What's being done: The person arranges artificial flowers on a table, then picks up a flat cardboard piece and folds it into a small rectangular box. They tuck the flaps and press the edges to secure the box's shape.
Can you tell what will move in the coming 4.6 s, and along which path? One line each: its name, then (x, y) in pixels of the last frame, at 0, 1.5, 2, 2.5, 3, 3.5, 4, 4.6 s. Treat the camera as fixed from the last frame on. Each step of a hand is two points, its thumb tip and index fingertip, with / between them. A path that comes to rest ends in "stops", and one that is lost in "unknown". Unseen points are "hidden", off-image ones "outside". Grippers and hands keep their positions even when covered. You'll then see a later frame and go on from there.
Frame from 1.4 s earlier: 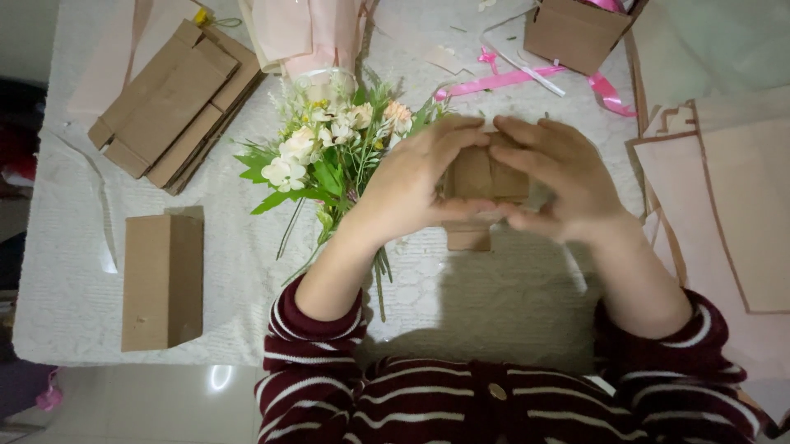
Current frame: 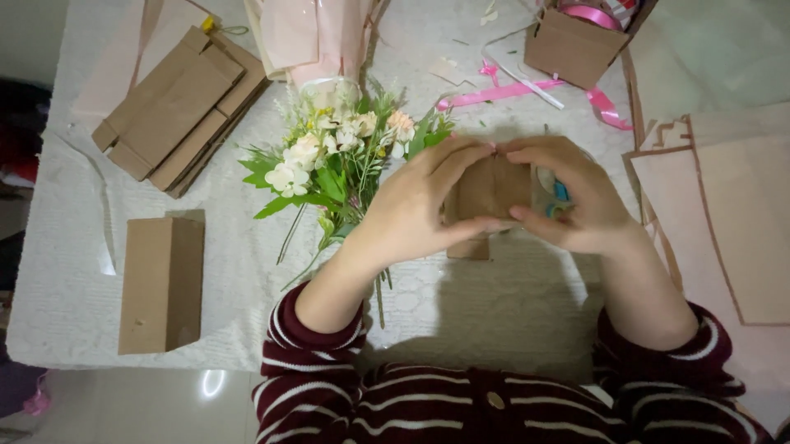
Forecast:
small brown cardboard box: (492, 187) (484, 188) (484, 190) (488, 186) (490, 186) (469, 187) (456, 187) (488, 183)
left hand: (501, 228)/(492, 155) (492, 232)/(478, 151) (491, 235)/(479, 155) (497, 233)/(488, 153) (498, 230)/(487, 154) (481, 227)/(461, 145) (454, 217)/(444, 147) (491, 225)/(481, 146)
right hand: (506, 209)/(510, 157) (495, 157)/(483, 152) (488, 160)/(496, 156) (492, 151)/(501, 153) (501, 212)/(491, 150) (476, 198)/(462, 144) (456, 203)/(448, 144) (494, 222)/(483, 144)

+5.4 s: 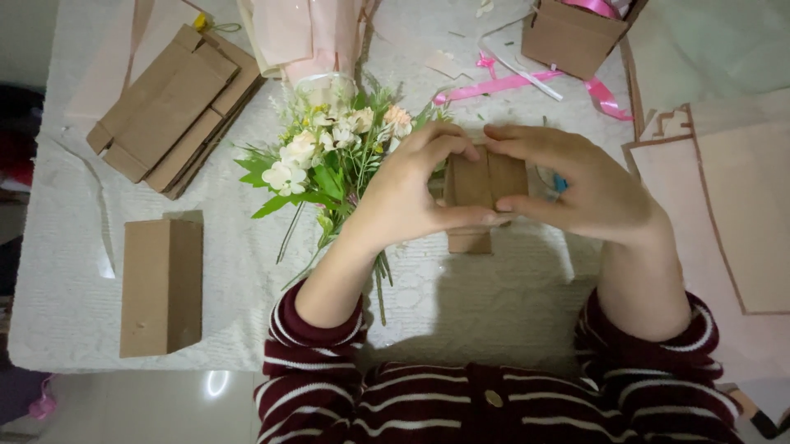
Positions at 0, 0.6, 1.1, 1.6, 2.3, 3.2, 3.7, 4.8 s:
small brown cardboard box: (486, 183) (490, 183) (498, 189) (502, 214) (494, 193) (488, 203) (488, 201) (490, 207)
left hand: (492, 223)/(476, 159) (491, 204)/(486, 150) (509, 222)/(490, 150) (499, 239)/(492, 180) (469, 177)/(476, 165) (476, 202)/(470, 207) (480, 197)/(472, 198) (474, 210)/(479, 208)
right hand: (503, 206)/(483, 144) (501, 206)/(486, 133) (507, 220)/(494, 152) (515, 246)/(504, 186) (532, 183)/(534, 177) (530, 188)/(558, 186) (532, 182)/(538, 177) (511, 217)/(496, 202)

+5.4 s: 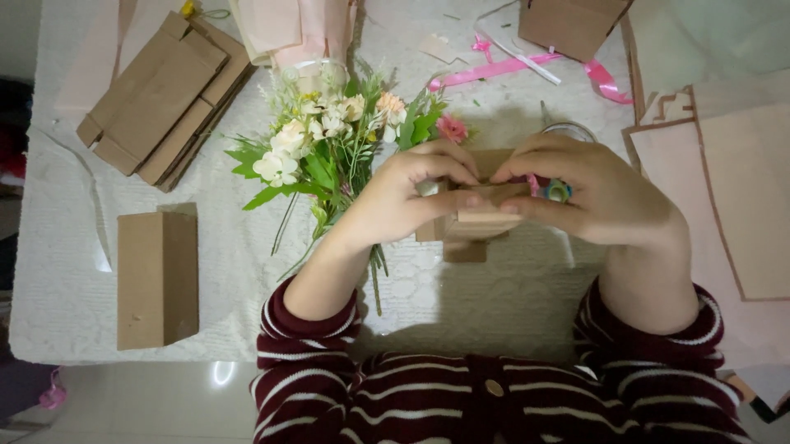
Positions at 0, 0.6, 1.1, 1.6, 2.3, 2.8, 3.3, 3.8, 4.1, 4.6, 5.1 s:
left hand: (475, 199)/(479, 193) (474, 197)/(480, 189) (476, 196)/(482, 187) (476, 208)/(482, 198) (479, 217)/(472, 209) (477, 216)/(469, 209) (476, 216)/(477, 203) (468, 196)/(476, 181) (465, 194)/(446, 182) (478, 250)/(472, 163) (465, 232)/(464, 156)
right hand: (509, 206)/(490, 189) (513, 206)/(499, 175) (503, 206)/(501, 193) (508, 192)/(501, 201) (512, 197)/(507, 189) (527, 173)/(506, 141) (517, 224)/(485, 164) (507, 227)/(479, 161) (507, 250)/(453, 169) (480, 243)/(491, 162) (514, 220)/(498, 156)

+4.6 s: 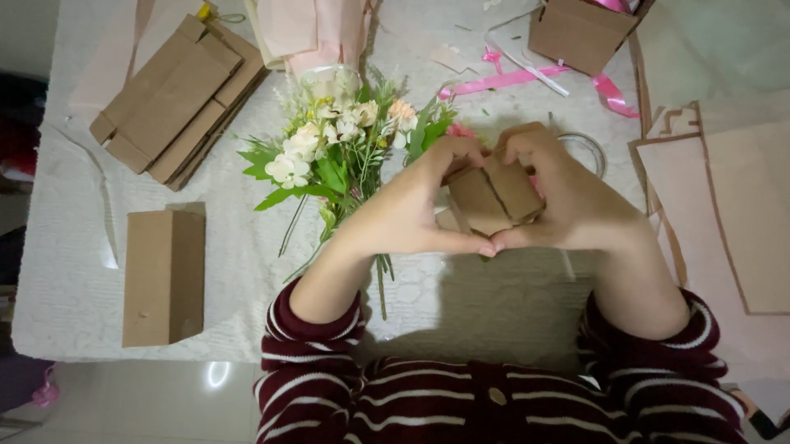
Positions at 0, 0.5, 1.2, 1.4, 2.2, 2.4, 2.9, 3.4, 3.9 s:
left hand: (492, 254)/(487, 168) (478, 235)/(480, 161) (476, 219)/(471, 172) (476, 225)/(473, 171) (492, 229)/(489, 153) (496, 234)/(490, 147) (480, 228)/(488, 152) (514, 251)/(506, 188) (527, 216)/(509, 180)
right hand: (491, 248)/(504, 168) (526, 225)/(512, 162) (514, 214)/(504, 175) (513, 207)/(505, 179) (513, 204)/(500, 163) (513, 212)/(494, 156) (525, 194)/(507, 162) (538, 174)/(533, 179) (527, 167)/(520, 177)

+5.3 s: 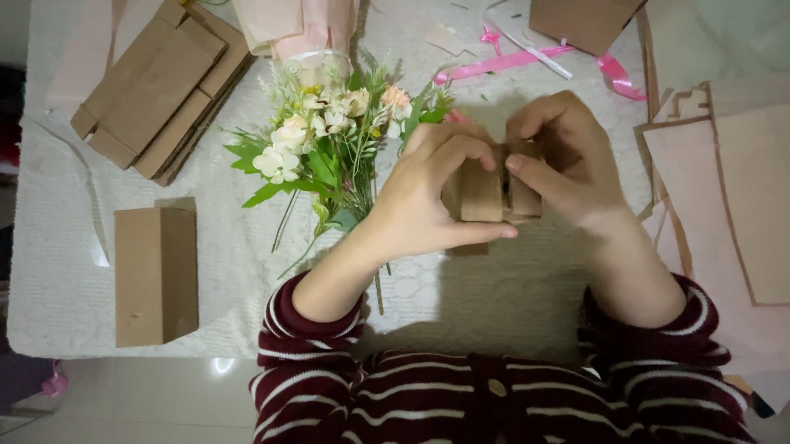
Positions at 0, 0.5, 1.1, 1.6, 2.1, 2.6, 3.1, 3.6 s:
small brown cardboard box: (497, 186) (489, 179) (496, 178) (497, 178) (503, 181) (506, 172) (509, 174) (510, 180)
roll of clear tape: (580, 140) (580, 140) (580, 140) (580, 140) (580, 140) (580, 140) (566, 144) (610, 136)
left hand: (511, 241)/(489, 170) (497, 225)/(479, 165) (510, 227)/(481, 170) (516, 217)/(491, 170) (514, 226)/(510, 159) (512, 215)/(511, 154) (519, 222)/(521, 159) (519, 229)/(518, 149)
right hand: (511, 153)/(525, 137) (522, 196)/(503, 138) (525, 193)/(498, 139) (515, 204)/(494, 133) (521, 234)/(493, 110) (595, 121)/(601, 123) (543, 155)/(544, 170) (597, 144)/(595, 149)

